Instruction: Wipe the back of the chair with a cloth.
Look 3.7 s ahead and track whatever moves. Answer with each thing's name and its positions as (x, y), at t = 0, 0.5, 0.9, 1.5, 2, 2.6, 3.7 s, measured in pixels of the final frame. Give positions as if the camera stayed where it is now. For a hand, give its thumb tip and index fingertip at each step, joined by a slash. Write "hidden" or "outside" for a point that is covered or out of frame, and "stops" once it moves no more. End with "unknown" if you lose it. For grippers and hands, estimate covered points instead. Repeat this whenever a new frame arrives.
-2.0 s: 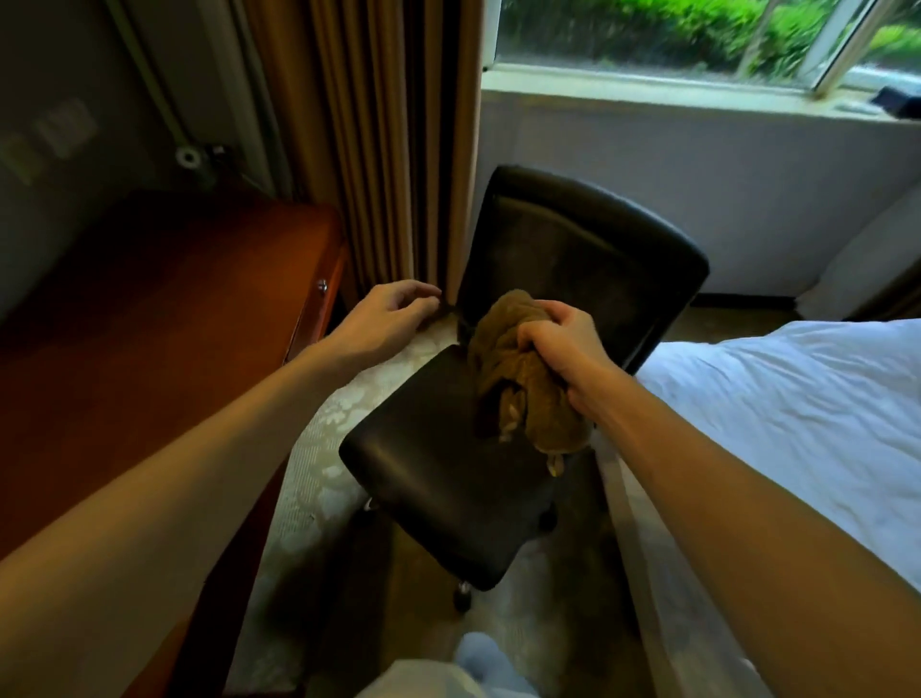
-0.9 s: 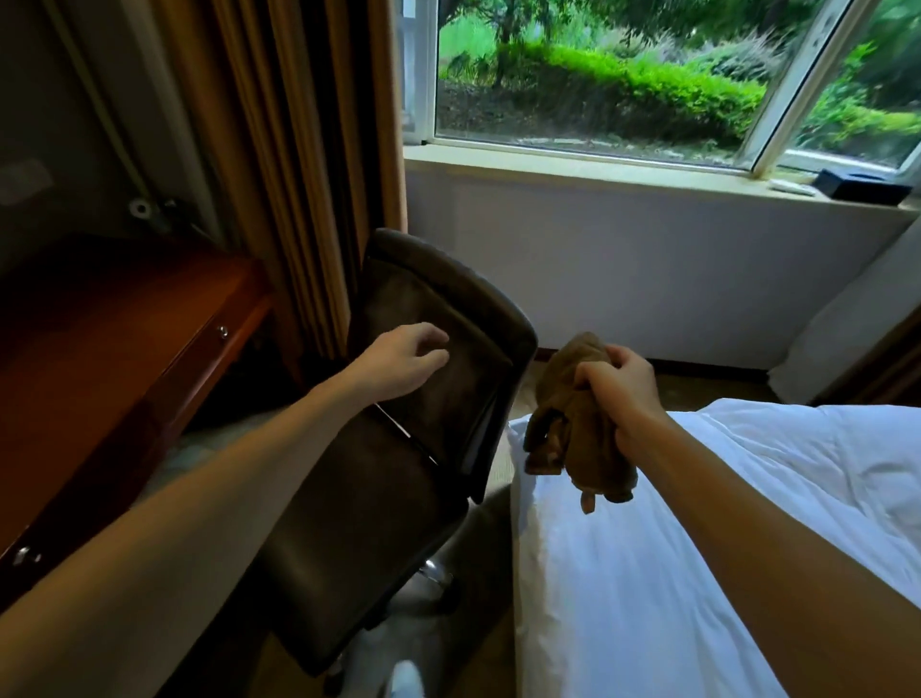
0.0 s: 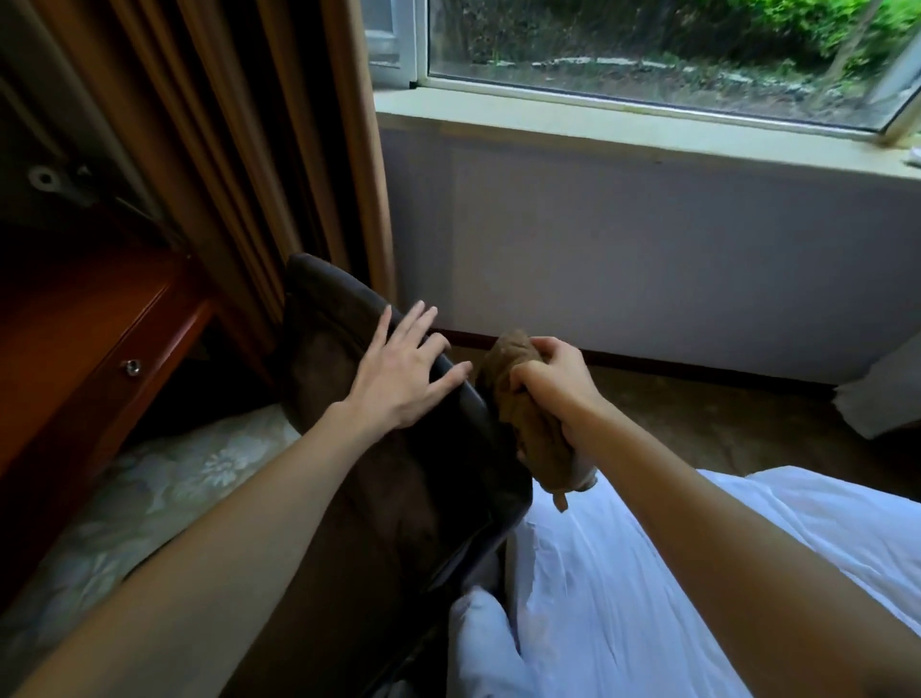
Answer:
brown cloth: (532, 420) (413, 288) (364, 271) (358, 304) (469, 363) (509, 409) (449, 369)
black leather swivel chair: (396, 468) (369, 479) (356, 463) (324, 474) (358, 507) (432, 545) (438, 553)
left hand: (465, 361)/(446, 347) (351, 280)/(307, 245) (317, 269)/(240, 258) (288, 263)/(228, 259) (413, 336)/(371, 305) (501, 548)/(396, 610) (412, 643)/(321, 685)
right hand: (514, 381)/(513, 345) (393, 255)/(385, 244) (354, 243)/(345, 226) (347, 275)/(327, 264) (468, 335)/(455, 319) (504, 376)/(491, 377) (462, 371)/(428, 354)

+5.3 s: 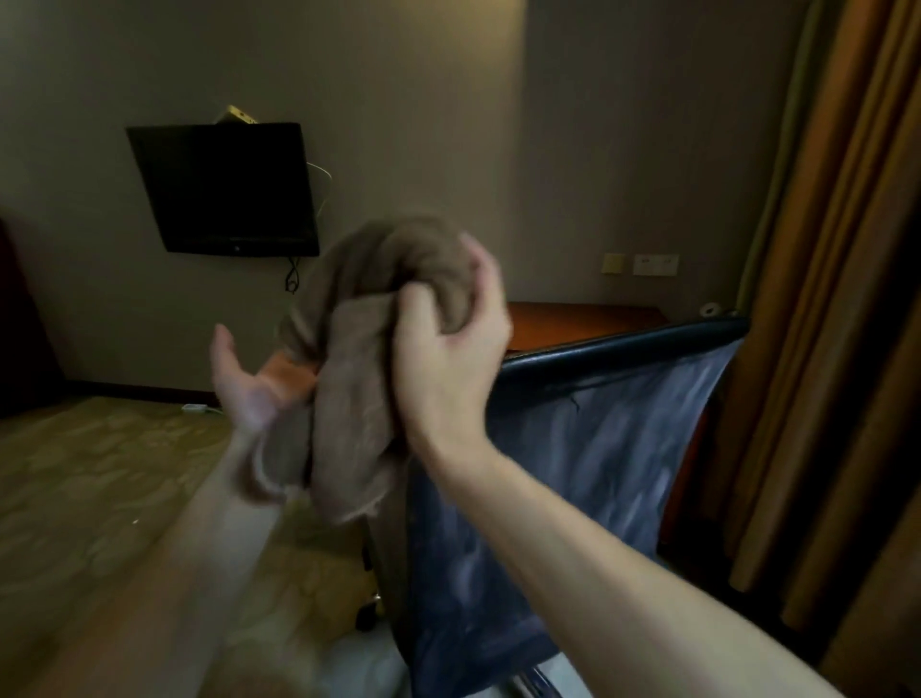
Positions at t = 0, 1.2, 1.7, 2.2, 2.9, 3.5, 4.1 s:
brown cloth: (367, 353) (509, 414) (543, 366) (459, 408) (536, 364) (452, 467) (508, 466)
black leather swivel chair: (561, 482) (561, 482) (515, 503) (478, 468) (469, 496) (486, 474) (504, 494)
left hand: (248, 315)/(310, 307) (372, 287)/(462, 306) (417, 356)/(447, 359) (351, 340)/(410, 359) (371, 400)/(399, 395) (378, 414)/(418, 421) (388, 431)/(406, 422)
right hand: (416, 284)/(448, 223) (461, 471)/(438, 442) (498, 365)/(502, 313) (420, 452)/(389, 429) (477, 403)/(469, 328) (422, 498)/(388, 475) (482, 502)/(437, 483)

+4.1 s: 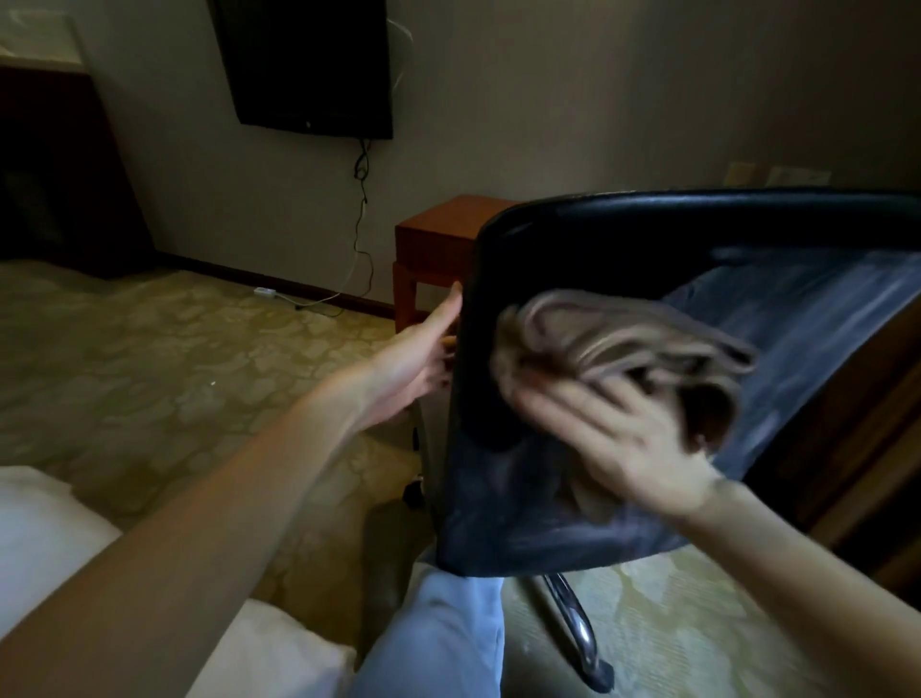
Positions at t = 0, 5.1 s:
black leather swivel chair: (640, 389) (633, 408)
left hand: (473, 294)/(486, 302) (548, 456)/(521, 449)

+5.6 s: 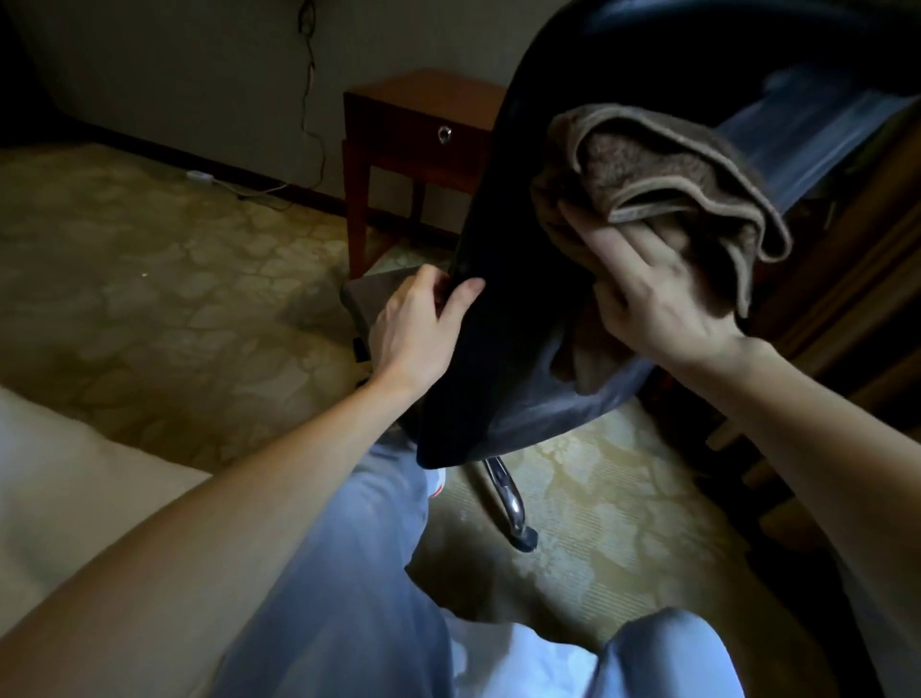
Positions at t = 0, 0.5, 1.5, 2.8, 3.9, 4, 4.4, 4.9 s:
brown cloth: (655, 202) (527, 348) (593, 175) (645, 109) (575, 239) (563, 252) (474, 381) (500, 347)
black leather swivel chair: (590, 266) (568, 226) (547, 246) (549, 227) (541, 216) (538, 220) (519, 214) (523, 209)
left hand: (473, 278)/(450, 296) (404, 252)/(394, 260) (374, 235)/(377, 246) (403, 241)/(393, 250) (402, 280)/(383, 291) (403, 283)/(384, 294) (398, 278)/(374, 280) (395, 277)/(374, 284)
right hand: (615, 263)/(580, 193) (529, 409)/(485, 372) (553, 232)/(542, 153) (549, 174)/(586, 68) (527, 277)/(557, 197) (519, 285)/(556, 211) (456, 401)/(448, 365) (483, 368)/(482, 321)

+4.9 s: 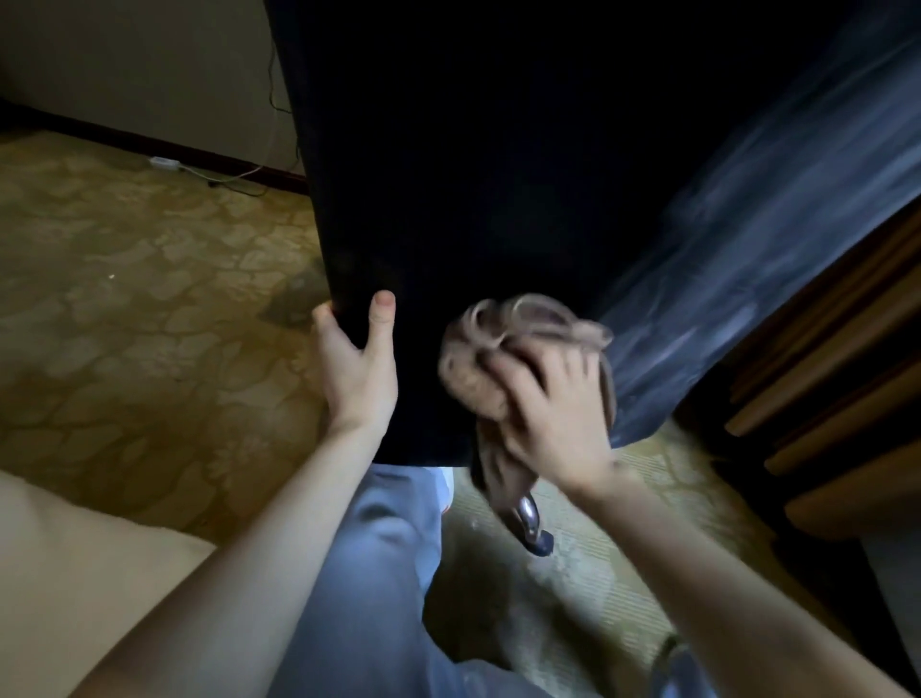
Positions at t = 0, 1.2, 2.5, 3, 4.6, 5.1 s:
brown cloth: (518, 371) (491, 442) (509, 407) (480, 458) (519, 490) (471, 430)
black leather swivel chair: (540, 194) (515, 238) (518, 236) (505, 242) (506, 255) (519, 238)
left hand: (382, 290)/(357, 296) (377, 348)/(341, 355) (378, 355)/(364, 362) (372, 355)/(351, 362) (371, 358)/(335, 384) (369, 369)/(332, 389)
right hand: (497, 396)/(495, 342) (461, 455)/(445, 446) (488, 439)/(466, 412) (456, 507)/(438, 469) (491, 525)/(481, 510) (459, 478)/(421, 458)

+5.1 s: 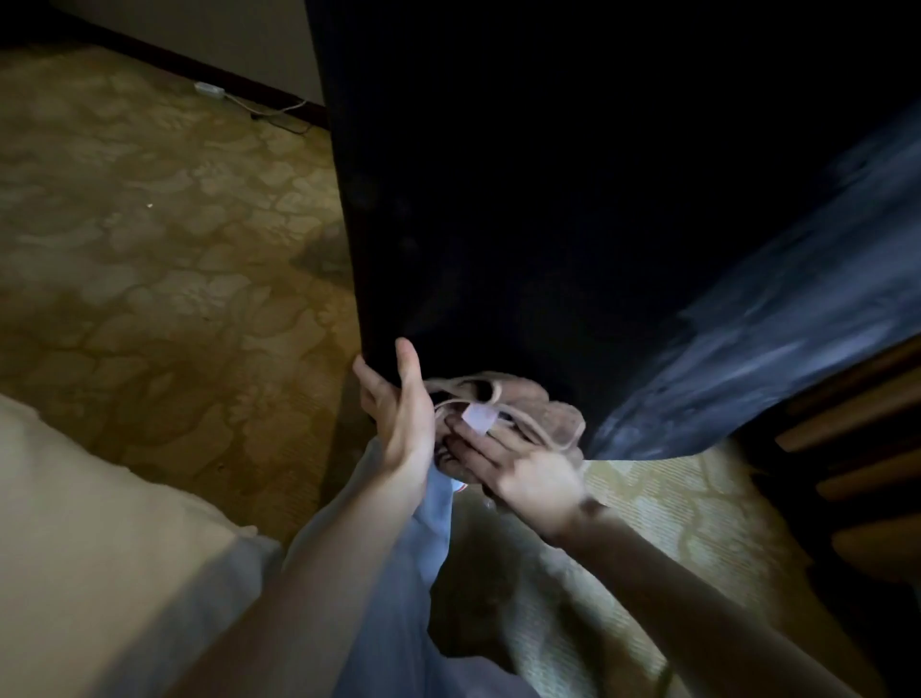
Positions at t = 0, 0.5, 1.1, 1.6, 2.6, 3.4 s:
brown cloth: (507, 420) (547, 486) outside outside outside (861, 214)
black leather swivel chair: (597, 202) (611, 178) (731, 219) (846, 209) outside outside
left hand: (401, 340)/(357, 355) (386, 347)/(358, 360) outside outside unknown
right hand: (487, 473)/(447, 444) (523, 525)/(505, 500) outside outside unknown

